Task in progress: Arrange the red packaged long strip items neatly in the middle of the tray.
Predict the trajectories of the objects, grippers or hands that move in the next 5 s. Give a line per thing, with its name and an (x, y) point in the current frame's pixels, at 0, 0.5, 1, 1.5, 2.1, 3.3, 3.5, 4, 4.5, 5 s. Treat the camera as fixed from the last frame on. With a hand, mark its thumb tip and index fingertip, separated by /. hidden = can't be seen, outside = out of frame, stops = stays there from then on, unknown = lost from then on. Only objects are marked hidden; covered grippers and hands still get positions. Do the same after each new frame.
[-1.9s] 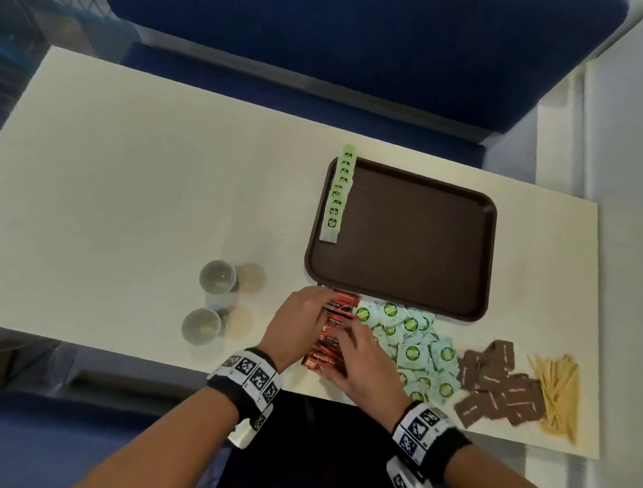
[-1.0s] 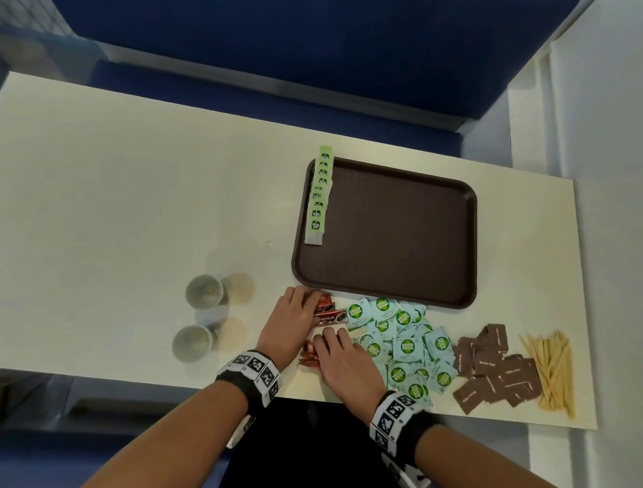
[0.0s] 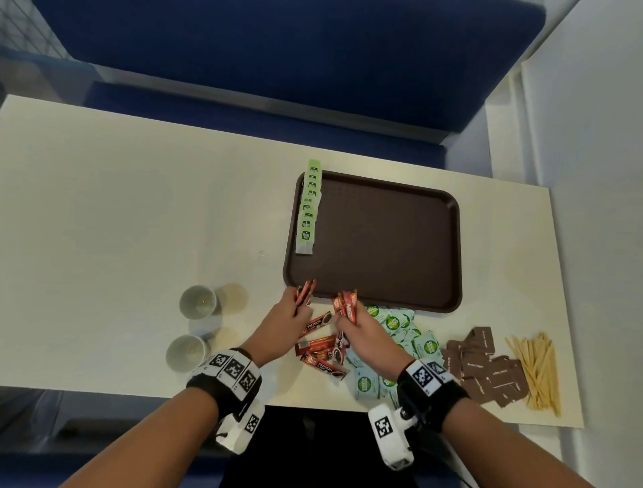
bunch of red coffee sachets: (323, 300) (340, 291) (344, 277) (330, 260) (313, 243) (324, 246) (306, 234) (301, 225) (295, 222) (296, 227)
red and black coffee sachet: hidden hidden hidden hidden (354, 272) (376, 238) (365, 213) (344, 200) (336, 183) (335, 178)
left hand: (308, 303)/(308, 304) (351, 270)/(346, 296) (367, 277)/(365, 280) (344, 251)/(340, 254) (326, 235)/(331, 236) (347, 235)/(341, 243) (327, 227)/(324, 232) (321, 214)/(321, 219) (316, 211)/(316, 217) (316, 215)/(314, 220)
right hand: (333, 314)/(331, 310) (337, 298)/(336, 294) (339, 296)/(364, 260) (351, 291)/(353, 283) (373, 288)/(372, 284) (394, 246)/(394, 241) (376, 213)/(379, 209) (350, 208)/(348, 204) (345, 188)/(342, 187) (344, 182)/(342, 182)

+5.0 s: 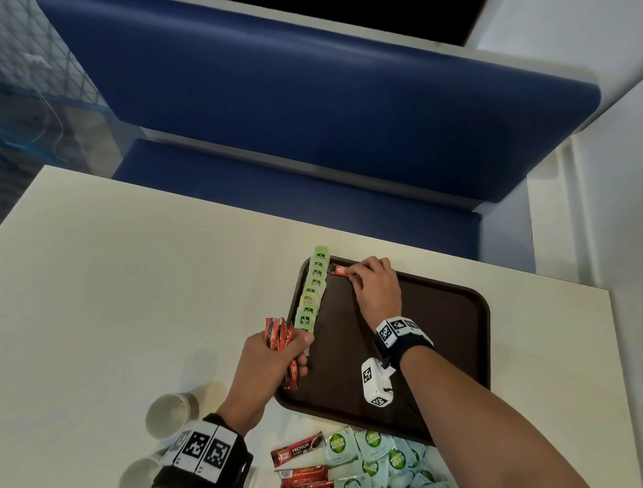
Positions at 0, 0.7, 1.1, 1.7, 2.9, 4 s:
bunch of red coffee sachets: (282, 344) (313, 326) (310, 329) (323, 335) (284, 340) (281, 348)
red Nescafe coffee sachet: hidden (336, 335) (344, 334) (354, 330) (353, 290) (344, 286)
left hand: (307, 331)/(307, 334) (335, 304)/(339, 318) (337, 318)/(333, 324) (353, 326)/(348, 328) (309, 329)/(306, 325) (307, 338)/(304, 335)
right hand: (353, 273)/(352, 271) (328, 351)/(335, 336) (354, 353)/(350, 341) (367, 364)/(367, 360) (365, 292)/(367, 279) (358, 290)/(360, 281)

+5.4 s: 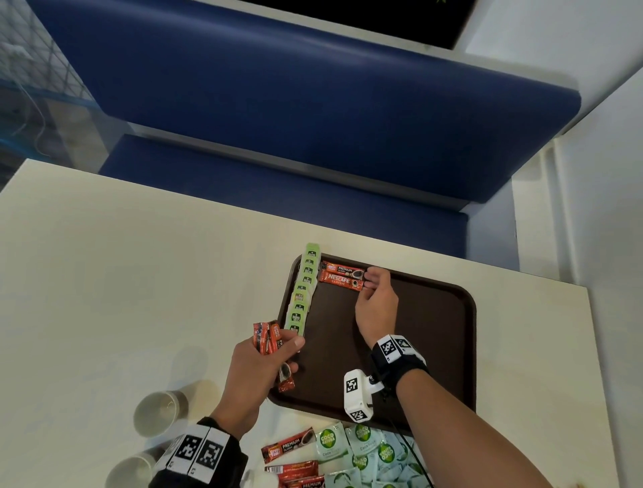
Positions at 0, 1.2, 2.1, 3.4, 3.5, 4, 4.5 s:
bunch of red coffee sachets: (272, 345) (282, 333) (297, 325) (278, 329) (279, 329) (276, 332) (281, 326)
red and black coffee sachet: hidden hidden (320, 327) (334, 291) stops
left hand: (298, 336)/(296, 334) (305, 316)/(305, 332) (325, 316)/(319, 318) (305, 318)/(301, 318) (306, 317)/(302, 317) (302, 319)/(298, 320) (307, 309)/(304, 315)
right hand: (367, 290)/(370, 271) (310, 328)/(315, 324) (334, 336)/(327, 334) (339, 300)/(344, 287) (340, 299)/(345, 286) (340, 299)/(344, 286) (339, 294)/(348, 277)

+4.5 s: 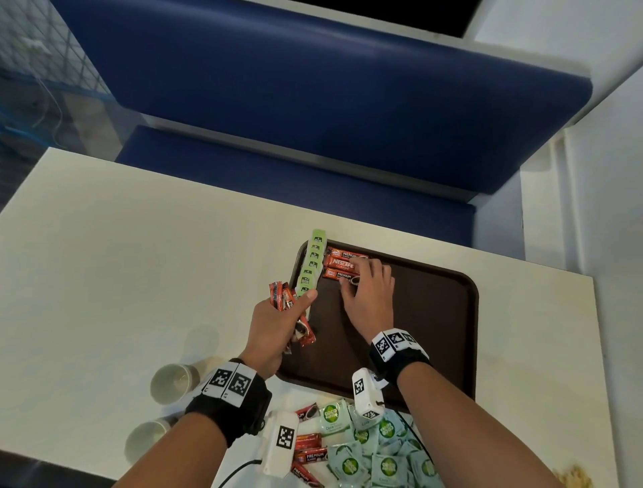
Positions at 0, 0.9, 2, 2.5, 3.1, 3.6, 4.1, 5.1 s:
bunch of red coffee sachets: (287, 305) (336, 305) (307, 285) (281, 289) (284, 291) (283, 291) (288, 276) (292, 277)
red and black coffee sachet: hidden (358, 321) (353, 306) (338, 288) stops
red and black coffee sachet: hidden hidden hidden hidden hidden hidden (315, 286) (339, 296)
left hand: (312, 289)/(309, 296) (367, 302)/(367, 307) (334, 286)/(328, 291) (303, 287)/(302, 296) (307, 287)/(304, 291) (306, 286)/(303, 295) (318, 269)/(317, 269) (320, 274)/(317, 280)
right hand: (343, 278)/(353, 262) (367, 334)/(368, 328) (344, 308)/(349, 297) (342, 295)/(344, 283) (341, 292)/(342, 280) (339, 289)/(340, 277) (328, 303)/(329, 296) (358, 302)/(354, 299)

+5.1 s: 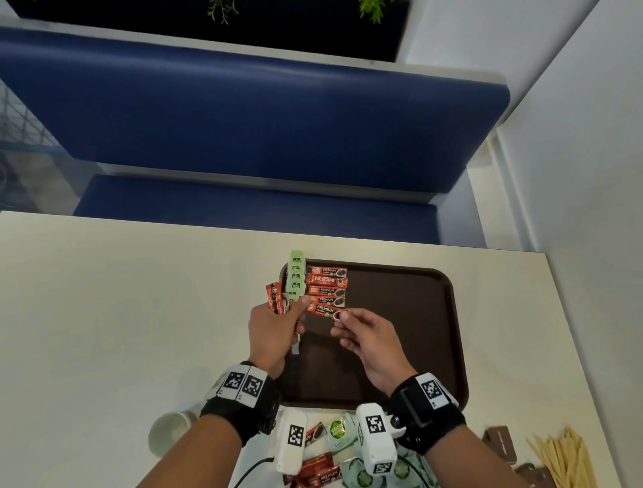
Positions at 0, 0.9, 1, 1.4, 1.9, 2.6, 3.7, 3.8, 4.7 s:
bunch of red coffee sachets: (277, 301) (257, 316) (255, 316) (255, 315) (254, 316) (296, 312) (293, 320) (292, 321) (271, 324)
red and black coffee sachet: hidden hidden hidden hidden hidden (315, 320) (325, 328) (324, 330) (323, 322)
left hand: (304, 293)/(302, 300) (284, 308)/(285, 324) (283, 308)/(284, 326) (284, 307)/(283, 327) (281, 309)/(281, 328) (306, 298)/(319, 289) (318, 324)/(316, 316) (313, 325)/(312, 322) (296, 328)/(296, 331)
right hand: (345, 313)/(341, 311) (332, 319)/(333, 309) (332, 320)/(333, 308) (331, 318)/(332, 306) (330, 316)/(330, 303) (318, 324)/(318, 317) (331, 327)/(340, 312) (329, 336)/(333, 318) (329, 325)/(331, 312)

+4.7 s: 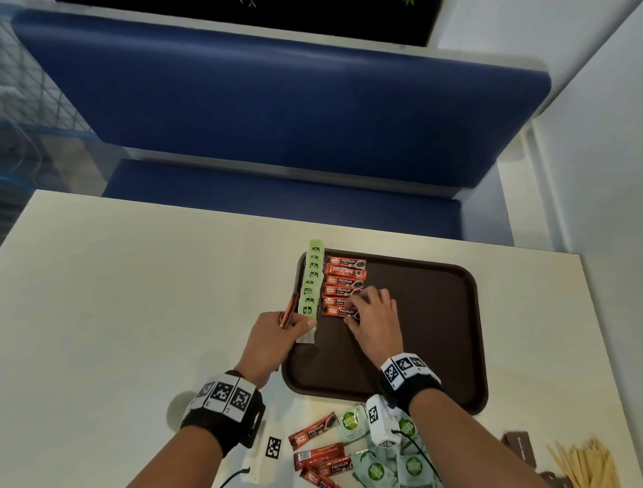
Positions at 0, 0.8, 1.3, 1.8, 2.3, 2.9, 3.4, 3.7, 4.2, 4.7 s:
bunch of red coffee sachets: (288, 311) (289, 310) (305, 329) hidden hidden hidden hidden hidden hidden hidden
red Nescafe coffee sachet: hidden hidden (336, 299) (353, 297) (344, 322) (335, 325) stops
red and black coffee sachet: hidden hidden hidden (302, 298) (300, 306) (274, 318) (273, 319) (272, 319) (294, 336) (329, 315)
left hand: (314, 316)/(314, 320) (316, 315)/(315, 323) (323, 281)/(333, 296) (336, 300)/(331, 293) (329, 314)/(319, 301) (301, 313)/(296, 311) (300, 314)/(296, 312) (299, 313)/(295, 313) (297, 314)/(309, 312) (324, 283)/(339, 273)
right hand: (346, 317)/(348, 304) (341, 316)/(344, 303) (360, 291)/(355, 284) (363, 293)/(366, 282) (345, 329)/(346, 314) (343, 333)/(344, 320) (345, 333)/(346, 319) (344, 332)/(346, 318) (371, 330)/(375, 309) (340, 326)/(340, 315)

